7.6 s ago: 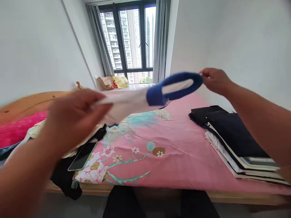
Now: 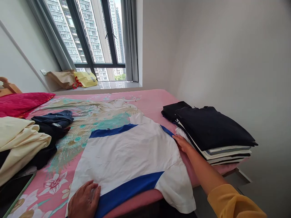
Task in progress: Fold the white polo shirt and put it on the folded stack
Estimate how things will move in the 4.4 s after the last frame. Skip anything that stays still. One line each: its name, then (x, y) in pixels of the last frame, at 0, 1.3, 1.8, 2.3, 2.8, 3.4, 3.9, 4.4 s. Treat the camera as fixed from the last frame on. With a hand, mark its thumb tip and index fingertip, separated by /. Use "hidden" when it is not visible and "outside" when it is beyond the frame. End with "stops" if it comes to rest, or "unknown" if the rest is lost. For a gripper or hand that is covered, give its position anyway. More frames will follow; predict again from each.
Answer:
white polo shirt with blue trim: (133, 160) (134, 156) (134, 156) (134, 159) (132, 160) (130, 156) (129, 155) (128, 159)
left hand: (99, 189)/(97, 185) (107, 164)/(105, 160) (106, 164)/(105, 160) (107, 167)/(105, 159) (86, 151)/(84, 151) (95, 132)/(97, 136) (95, 132)/(96, 130) (95, 138)/(93, 135)
right hand: (172, 135)/(172, 137) (161, 123)/(162, 125) (165, 125)/(165, 124) (155, 137)/(156, 133) (154, 140)/(156, 134) stops

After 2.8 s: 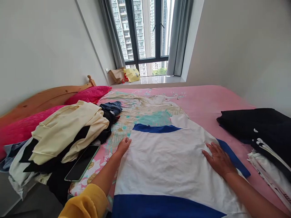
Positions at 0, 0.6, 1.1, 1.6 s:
white polo shirt with blue trim: (172, 165) (170, 159) (170, 159) (168, 162)
left hand: (131, 140)/(129, 138) (138, 124)/(139, 127) (139, 123)/(139, 122) (138, 129)/(136, 125)

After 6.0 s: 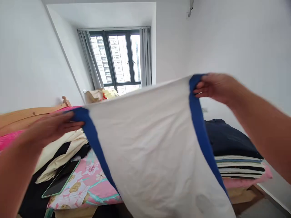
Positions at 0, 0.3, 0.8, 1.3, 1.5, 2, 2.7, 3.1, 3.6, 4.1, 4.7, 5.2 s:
white polo shirt with blue trim: (155, 157) (132, 107) (141, 154) (142, 159) (142, 159) (142, 161) (142, 160) (142, 161) (142, 162) stops
left hand: (77, 111)/(81, 113) (67, 74)/(69, 75) (102, 194)/(105, 194) (129, 200)/(133, 196) (132, 195)/(136, 190) (130, 199)/(132, 199) (130, 190)/(134, 185) (110, 196)/(116, 188) (98, 206)/(103, 195) (97, 217)/(102, 201) (117, 177)/(122, 173) (119, 160)/(117, 155)
right hand: (202, 78)/(201, 80) (188, 68)/(186, 68) (189, 163)/(185, 163) (165, 189)/(161, 188) (160, 188)/(156, 188) (163, 192)/(162, 194) (164, 182)/(161, 181) (174, 185)/(168, 182) (193, 181)/(190, 177) (195, 187)/(193, 184) (167, 164)/(165, 161) (162, 150)/(163, 145)

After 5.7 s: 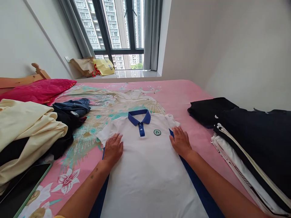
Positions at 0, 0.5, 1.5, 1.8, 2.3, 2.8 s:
white polo shirt with blue trim: (146, 167) (146, 169) (150, 192) (151, 203) (148, 197) outside
left hand: (122, 142)/(122, 135) (110, 150)/(105, 142) outside outside outside outside
right hand: (171, 135)/(172, 128) (175, 140)/(180, 130) outside outside outside outside

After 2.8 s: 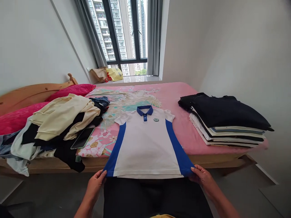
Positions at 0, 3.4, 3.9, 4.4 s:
white polo shirt with blue trim: (146, 143) hidden hidden (149, 123)

